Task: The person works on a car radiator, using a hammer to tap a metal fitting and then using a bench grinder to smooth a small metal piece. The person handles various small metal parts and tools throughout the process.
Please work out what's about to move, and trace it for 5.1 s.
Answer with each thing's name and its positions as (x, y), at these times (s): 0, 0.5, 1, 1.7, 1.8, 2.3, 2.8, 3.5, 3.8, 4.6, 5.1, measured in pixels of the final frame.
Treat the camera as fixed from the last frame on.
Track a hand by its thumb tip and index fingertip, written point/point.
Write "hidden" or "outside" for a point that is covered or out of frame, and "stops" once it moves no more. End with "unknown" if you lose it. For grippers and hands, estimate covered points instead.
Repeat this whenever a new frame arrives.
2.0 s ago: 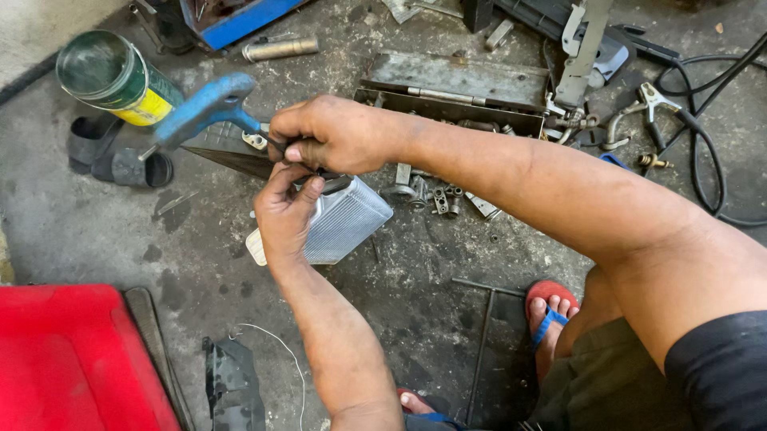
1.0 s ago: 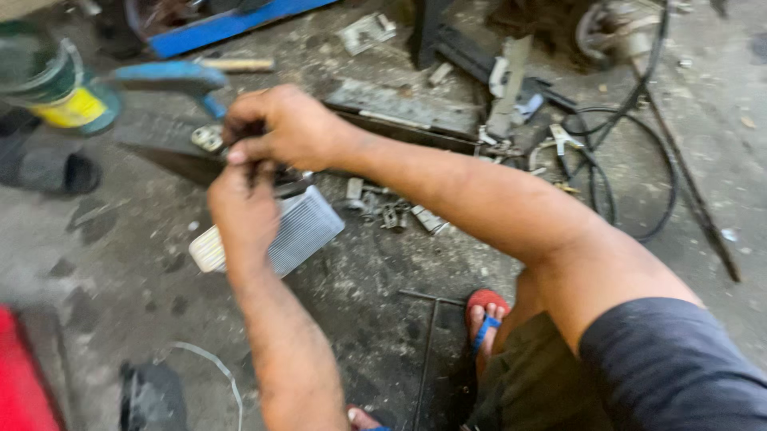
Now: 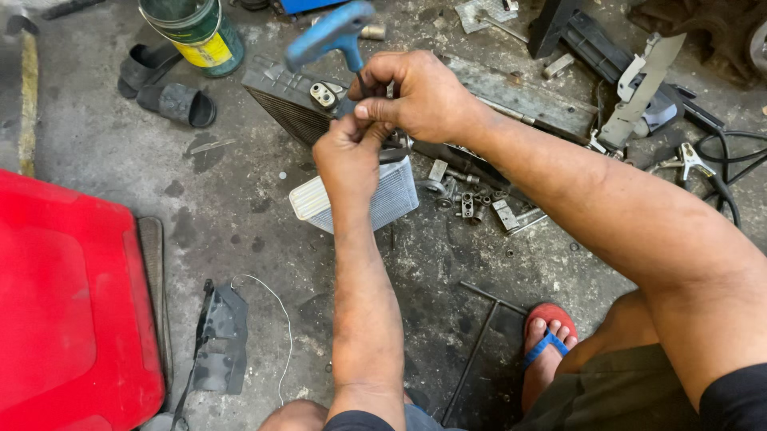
blue T-handle hex key: (348, 48) (343, 59) (356, 51) (351, 48) (353, 47) (366, 43) (354, 52) (357, 52) (365, 48) outside (358, 99)
dark forked metal clamp plate: (392, 154) (391, 156) (395, 155) (393, 154) (393, 155) (394, 156) hidden hidden hidden (377, 139) (370, 140)
left hand: (388, 116)/(382, 110) (391, 124)/(383, 117) (388, 120)/(386, 111) (387, 122)/(384, 114) (387, 118)/(386, 109) (387, 115)/(376, 105) (374, 114)/(369, 106) (379, 123)/(374, 110) (387, 120)/(378, 109) (397, 140)/(391, 125) (398, 148)/(387, 120)
right hand: (360, 113)/(360, 96) (360, 116)/(361, 97) (362, 112)/(363, 96) (364, 113)/(368, 98) (363, 111)/(366, 96) (363, 111)/(366, 94) (363, 112)/(364, 90) (360, 113)/(359, 90) (365, 112)/(365, 98) (378, 61)/(361, 48) (379, 141)/(394, 120)

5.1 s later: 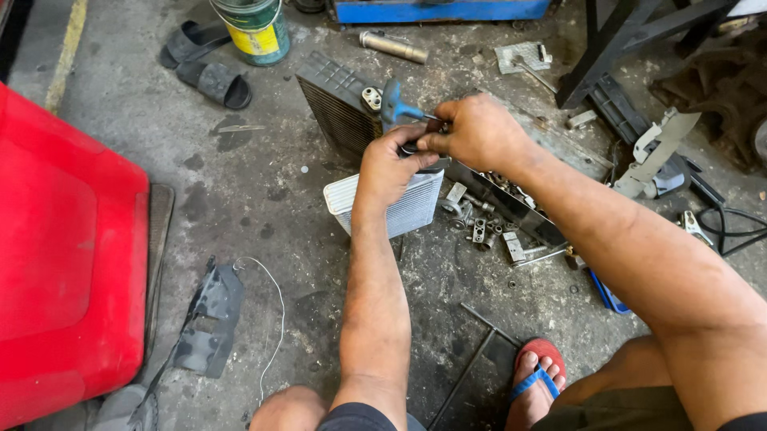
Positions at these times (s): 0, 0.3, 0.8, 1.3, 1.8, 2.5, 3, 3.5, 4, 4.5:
blue T-handle hex key: (405, 109) (399, 107) (428, 50) (530, 183) (501, 268) (512, 270) stops
silver radiator core: (401, 204) (406, 206) (409, 206) (444, 191) (460, 172) (445, 179) (456, 180) (446, 183) (353, 205) (353, 205)
dark forked metal clamp plate: (411, 147) (415, 148) (417, 150) (410, 150) (409, 149) (408, 150) (408, 146) (399, 139) (383, 118) (379, 115)
small brass fitting: hidden hidden (429, 147) (427, 148) (422, 153) (416, 154) (416, 151) (415, 140) (457, 131) (442, 130)
left hand: (435, 160)/(430, 132) (432, 159)/(426, 137) (429, 162)/(425, 135) (418, 162)/(415, 137) (416, 165)/(407, 139) (412, 159)/(403, 144) (412, 159)/(401, 142) (404, 151)/(401, 127) (385, 126)/(386, 112) (366, 117)/(379, 113)
right hand: (422, 149)/(437, 134) (426, 132)/(443, 122) (446, 85)/(463, 89) (552, 205)/(554, 206) (523, 289)/(520, 284) (547, 290)/(542, 286) (577, 328)/(572, 317) (562, 281)/(551, 278) (473, 131)/(461, 127) (436, 143)/(443, 135)

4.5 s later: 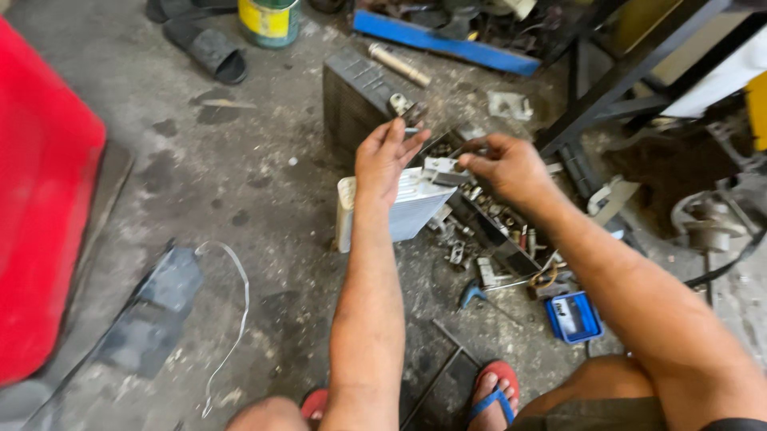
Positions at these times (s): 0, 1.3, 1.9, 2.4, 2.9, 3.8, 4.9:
dark grey radiator core: (360, 105) (360, 105) (360, 105) (360, 105) (360, 105) (360, 105) (364, 147)
dark forked metal clamp plate: (410, 123) (364, 133) (455, 135) (495, 160) (600, 198) (523, 175) (548, 176)
small brass fitting: (470, 151) hidden (539, 158) (552, 163) (558, 160) (522, 161) hidden
left hand: (398, 123)/(408, 122) (348, 125)/(352, 127) (438, 124)/(447, 124) (489, 142)/(500, 148) (591, 179)/(589, 193) (494, 124)/(524, 154) (530, 118)/(546, 166)
right hand: (464, 162)/(467, 156) (491, 181)/(498, 178) (524, 163)/(525, 172) (562, 146)/(558, 159) (580, 144)/(569, 155) (532, 154)/(524, 163) (413, 149)/(411, 115)

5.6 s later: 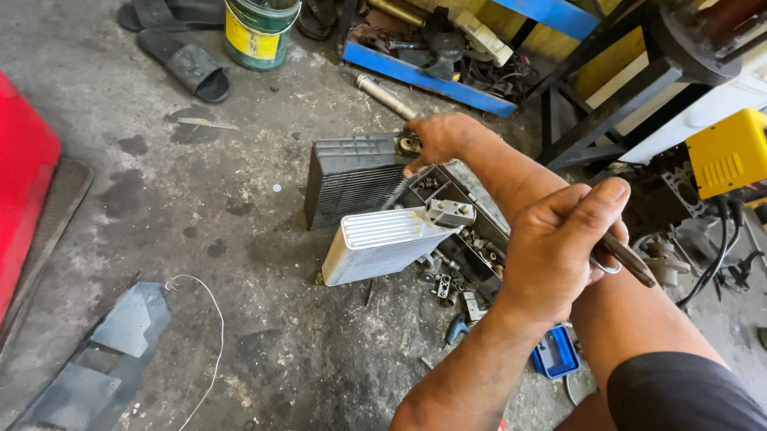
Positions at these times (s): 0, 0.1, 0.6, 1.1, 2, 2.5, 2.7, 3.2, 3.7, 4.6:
dark grey radiator core: (357, 177) (359, 177) (380, 169) (385, 171) (390, 174) (390, 175) (390, 175) (389, 176) (384, 175) (378, 177)
aluminium valve block: (451, 212) (451, 212) (451, 212) (452, 213) (456, 232) (466, 239) (460, 189) (474, 257) (473, 186) (444, 210)
small brass fitting: hidden hidden hidden hidden hidden hidden hidden hidden (502, 191) (473, 204)
left hand: (611, 189)/(611, 240) (607, 189)/(606, 241) (368, 148)/(361, 122) (366, 172)/(334, 152) (362, 179)/(338, 151) stops
right hand: (408, 180)/(408, 125) (406, 179)/(409, 127) (401, 150)/(409, 132) (457, 238)/(470, 188) (461, 251)/(476, 235) (464, 254)/(492, 240) (459, 207)/(485, 205) (485, 268)/(502, 252) (480, 207)/(495, 194) (458, 222)/(461, 206)

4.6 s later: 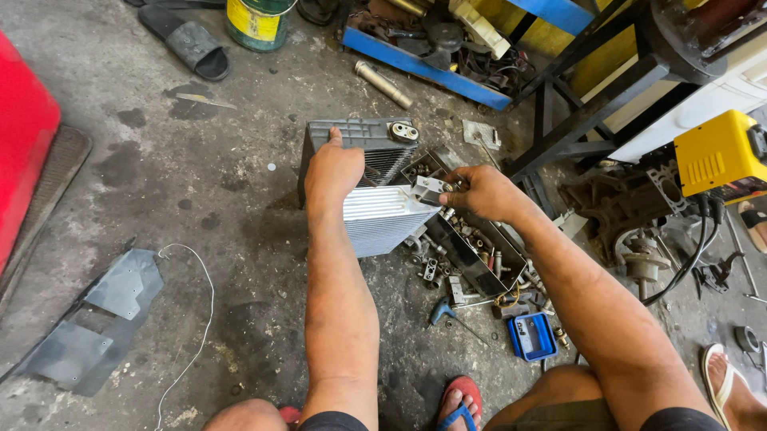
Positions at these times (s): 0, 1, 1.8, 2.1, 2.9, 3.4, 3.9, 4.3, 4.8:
small brass fitting: (458, 184) hidden hidden hidden (475, 249) (476, 255) stops
right hand: (442, 200)/(447, 186) (441, 199)/(445, 179) (439, 198)/(442, 180) (439, 198)/(442, 180) (461, 267)/(461, 249) (466, 275)/(464, 256) (465, 278)/(464, 260) stops

